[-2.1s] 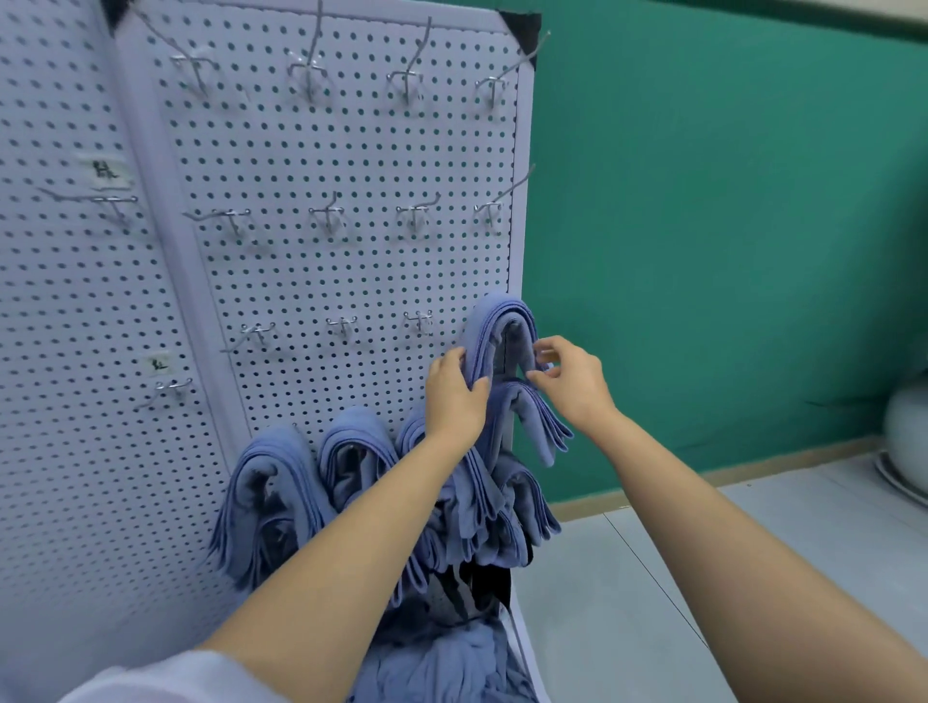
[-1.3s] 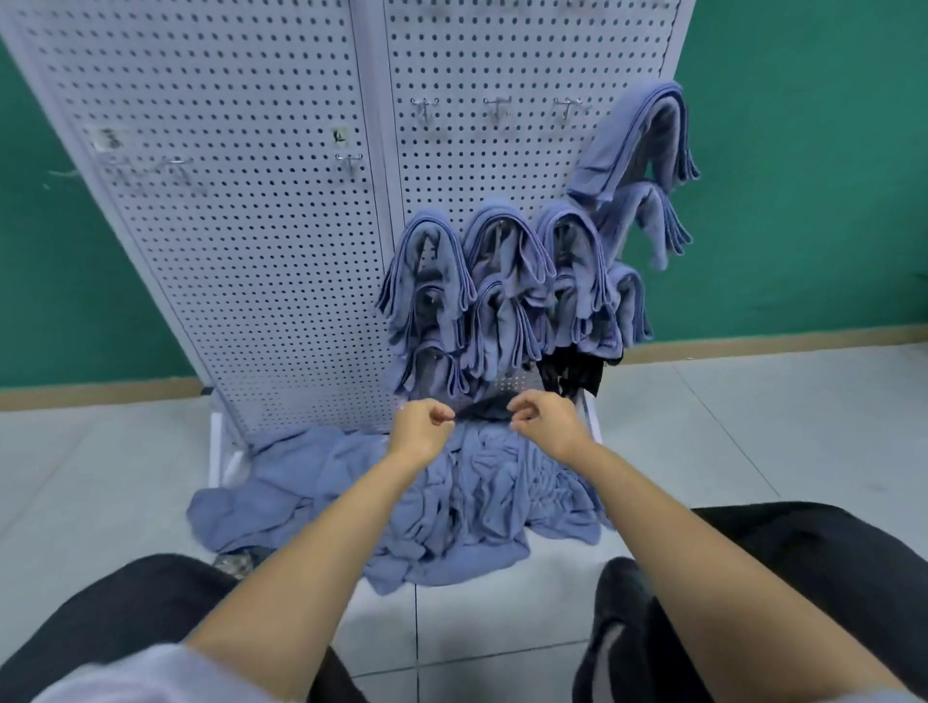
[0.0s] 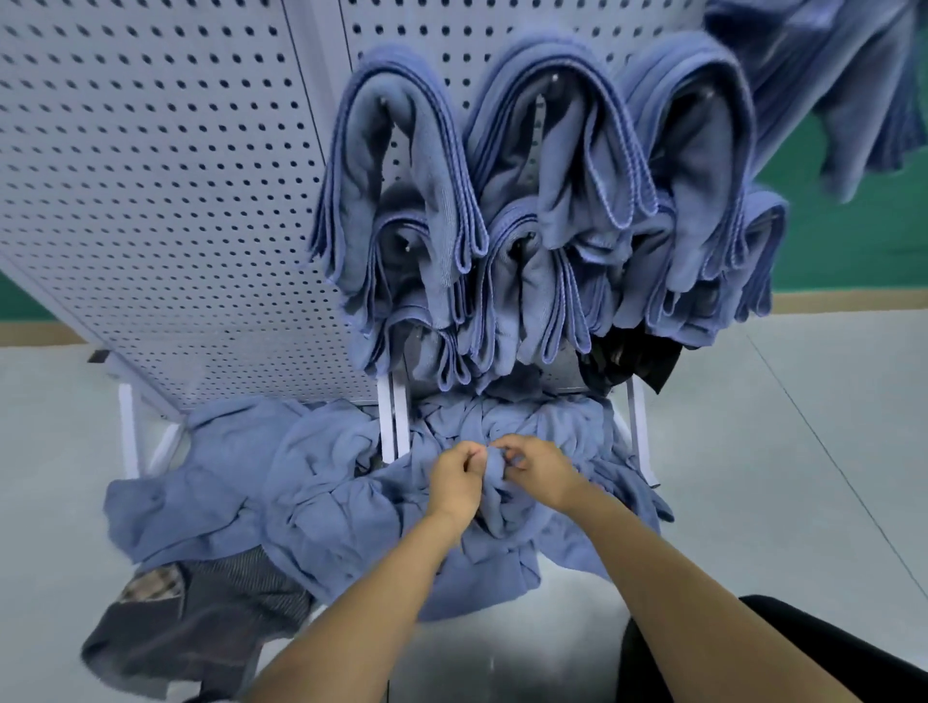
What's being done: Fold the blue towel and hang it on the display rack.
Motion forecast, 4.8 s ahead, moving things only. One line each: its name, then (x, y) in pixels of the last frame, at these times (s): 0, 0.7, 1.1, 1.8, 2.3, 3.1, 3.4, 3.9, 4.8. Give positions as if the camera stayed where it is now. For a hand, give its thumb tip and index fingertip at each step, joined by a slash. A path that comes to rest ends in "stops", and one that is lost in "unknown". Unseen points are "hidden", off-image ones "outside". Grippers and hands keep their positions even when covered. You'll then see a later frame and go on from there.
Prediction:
blue towel: (496, 486) (404, 501) (458, 525) (371, 347) (404, 450) (374, 441) (377, 429) (413, 396) (404, 441)
left hand: (479, 454)/(491, 464) (467, 353)/(436, 353) (475, 406)/(483, 410) (280, 194)/(342, 235) (358, 234)/(404, 273) (327, 221)/(381, 216) (334, 216)/(388, 231) (149, 195)/(208, 220) (159, 250)/(165, 263)
right hand: (514, 467)/(493, 452) (534, 256)/(556, 254) (501, 267)/(502, 263) (471, 299)/(483, 350) (463, 294)/(439, 292) (479, 250)/(450, 295) (483, 219)/(447, 256) (711, 143)/(676, 152) (654, 246)/(650, 222)

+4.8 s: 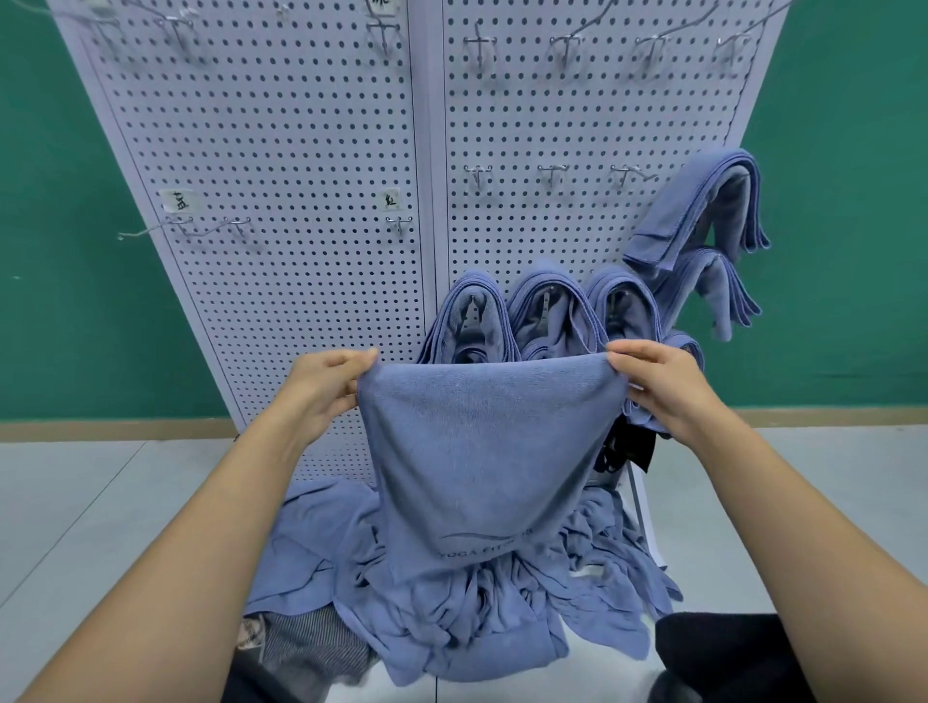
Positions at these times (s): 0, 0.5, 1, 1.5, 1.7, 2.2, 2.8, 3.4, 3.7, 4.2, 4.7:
blue towel: (481, 457) (486, 449) (467, 430) (484, 450) (486, 455) (474, 471) (482, 465) (510, 467) (506, 380) (503, 357) (461, 410)
left hand: (378, 359)/(378, 364) (370, 384)/(375, 393) (354, 344)/(348, 363) (442, 364)/(444, 365) (472, 364)/(477, 360) (464, 362)/(481, 362) (446, 360)/(462, 361) (459, 369)/(459, 359) (441, 400)/(440, 406) (391, 384)/(400, 400) (334, 386)/(345, 391)
right hand: (604, 359)/(601, 349) (610, 378)/(603, 371) (598, 348)/(599, 358) (525, 356)/(524, 358) (494, 365)/(496, 366) (512, 385)/(498, 358) (522, 375)/(524, 381) (512, 363)/(544, 382) (469, 273)/(492, 294) (594, 246)/(583, 266) (590, 387)/(584, 391)

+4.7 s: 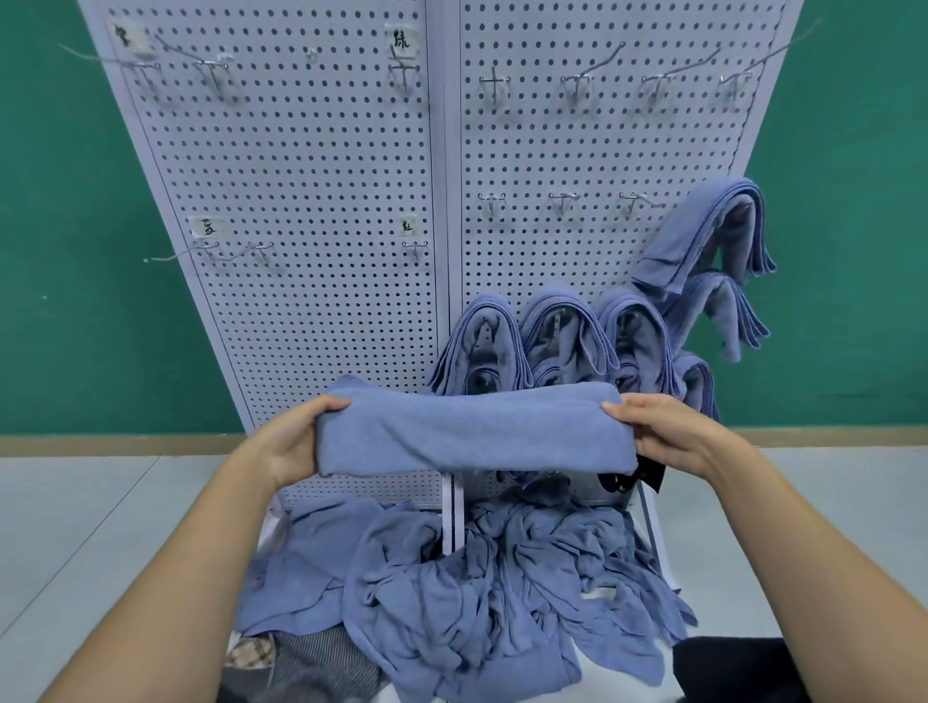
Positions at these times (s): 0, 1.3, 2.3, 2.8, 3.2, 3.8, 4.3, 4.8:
blue towel: (476, 429) (475, 394) (658, 332) (650, 269) (629, 251) (698, 234) (677, 186) (648, 228)
left hand: (352, 405)/(363, 411) (318, 346)/(349, 378) (564, 345)/(545, 324) (621, 305)/(637, 287) (606, 235)/(612, 225) (693, 251)/(700, 220) (646, 173)/(665, 156) (633, 236)/(603, 197)
right hand: (602, 408)/(596, 412) (618, 366)/(625, 383) (661, 157)/(667, 150) (777, 124)/(788, 117) (744, 292)/(734, 289) (722, 227)/(710, 200) (704, 171)/(698, 152) (666, 223)/(679, 202)

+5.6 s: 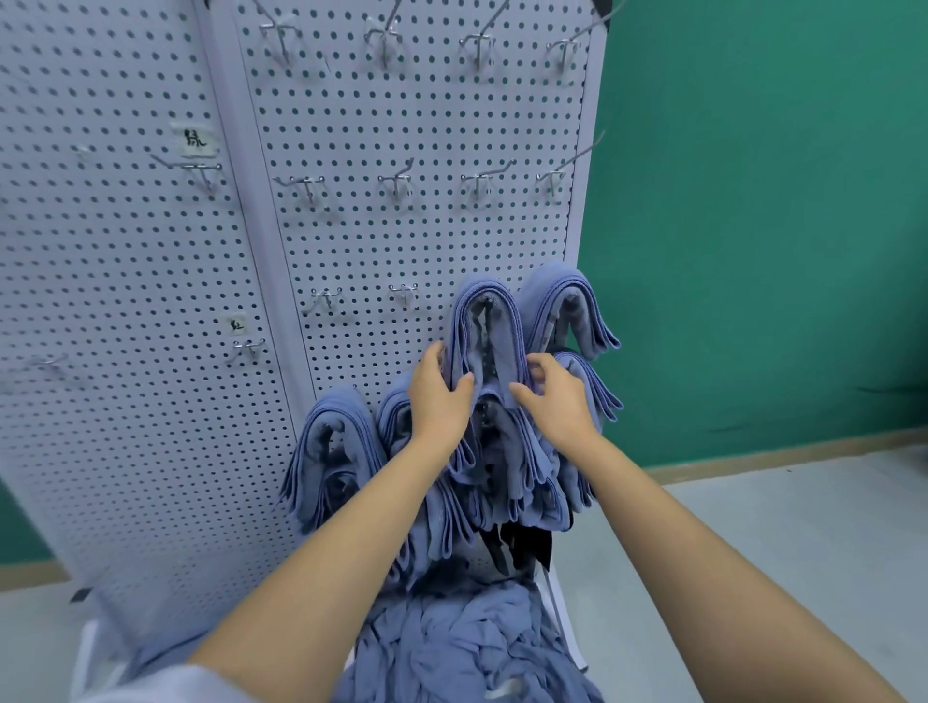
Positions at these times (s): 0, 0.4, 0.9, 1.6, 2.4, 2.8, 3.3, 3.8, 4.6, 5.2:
blue towel: hidden hidden hidden (452, 660) (413, 636) (314, 664) (337, 674) (289, 573) (314, 623) (346, 616)
left hand: (466, 370)/(440, 340) (422, 519)/(417, 498) (403, 680)/(408, 674) (432, 666)/(432, 658) (376, 544)/(369, 560) (348, 598)/(293, 614) (341, 594)/(353, 595) (262, 483)/(301, 489) (254, 499)/(270, 512) (212, 546)/(212, 549)
right hand: (512, 381)/(528, 354) (481, 522)/(489, 498) (471, 678)/(469, 663) (476, 658)/(473, 651) (448, 551)/(441, 564) (395, 457)/(380, 468) (342, 464)/(331, 441) (335, 501)/(320, 534) (372, 489)/(372, 516) (466, 495)/(458, 504)

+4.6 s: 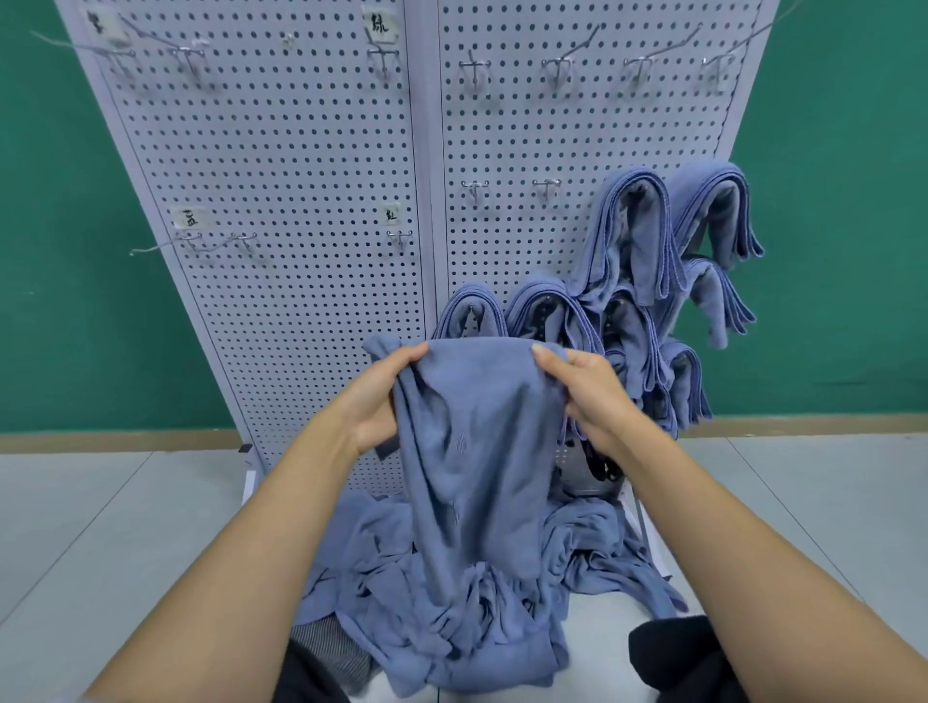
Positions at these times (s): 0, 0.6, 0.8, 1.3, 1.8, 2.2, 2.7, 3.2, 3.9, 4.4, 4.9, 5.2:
blue towel: (478, 449) (495, 457) (487, 463) (487, 472) (488, 460) (479, 453) (492, 458) (489, 471) (486, 461) (502, 438) (528, 459) (515, 380)
left hand: (432, 345)/(446, 356) (388, 387)/(391, 386) (376, 381)/(386, 386) (385, 390)/(386, 390) (380, 410)/(389, 409) (365, 379)/(364, 392) (445, 379)/(443, 378) (489, 363)/(491, 368) (453, 370)/(468, 374) (486, 359)/(498, 358) (485, 375)/(481, 369) (471, 403)/(463, 399)
right hand: (530, 348)/(523, 375) (603, 373)/(594, 382) (605, 377)/(590, 379) (601, 378)/(601, 382) (615, 401)/(604, 393) (600, 373)/(602, 388) (540, 376)/(543, 375) (504, 380)/(488, 372) (519, 402)/(526, 395) (532, 383)/(541, 350) (520, 365)/(531, 380) (505, 290)/(525, 310)

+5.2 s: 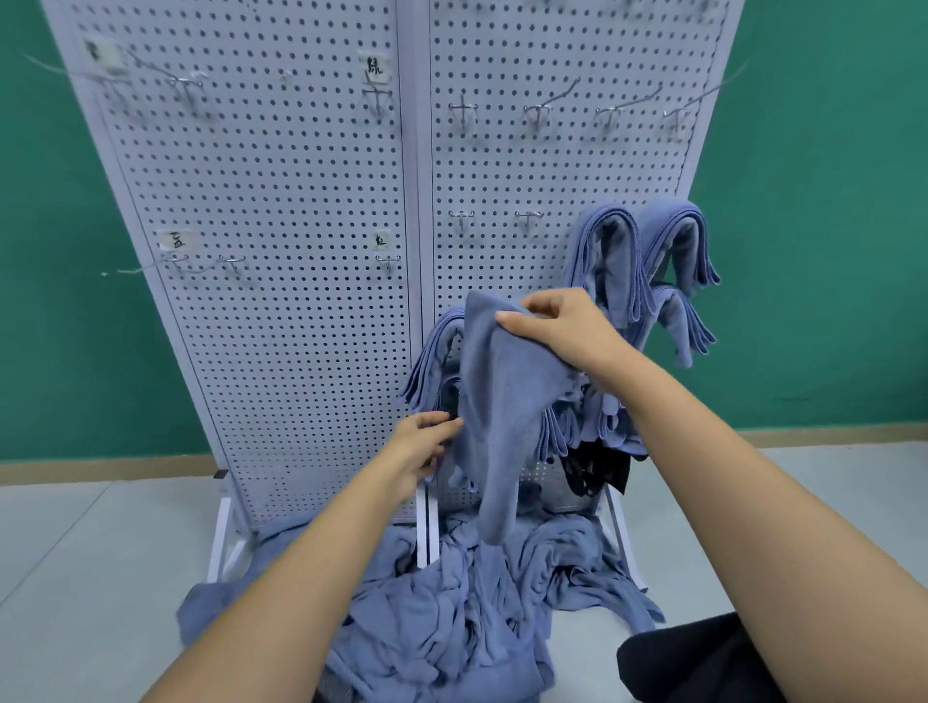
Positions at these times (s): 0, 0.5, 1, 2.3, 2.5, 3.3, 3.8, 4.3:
blue towel: (508, 399) (488, 346) (454, 433) (457, 408) (456, 400) (564, 368) (534, 301) (527, 307)
left hand: (462, 421)/(453, 418) (414, 394)/(425, 413) (357, 402)/(365, 419) (312, 371)/(338, 400) (361, 367)/(325, 394) (487, 328)/(493, 331) (512, 332)/(510, 296) (514, 305)/(515, 282)
right hand: (498, 314)/(514, 333) (558, 231)/(553, 251) (556, 405)/(542, 411) (582, 386)/(576, 399) (553, 382)/(568, 393) (557, 251)/(568, 240) (639, 229)/(629, 232) (526, 323)/(540, 270)

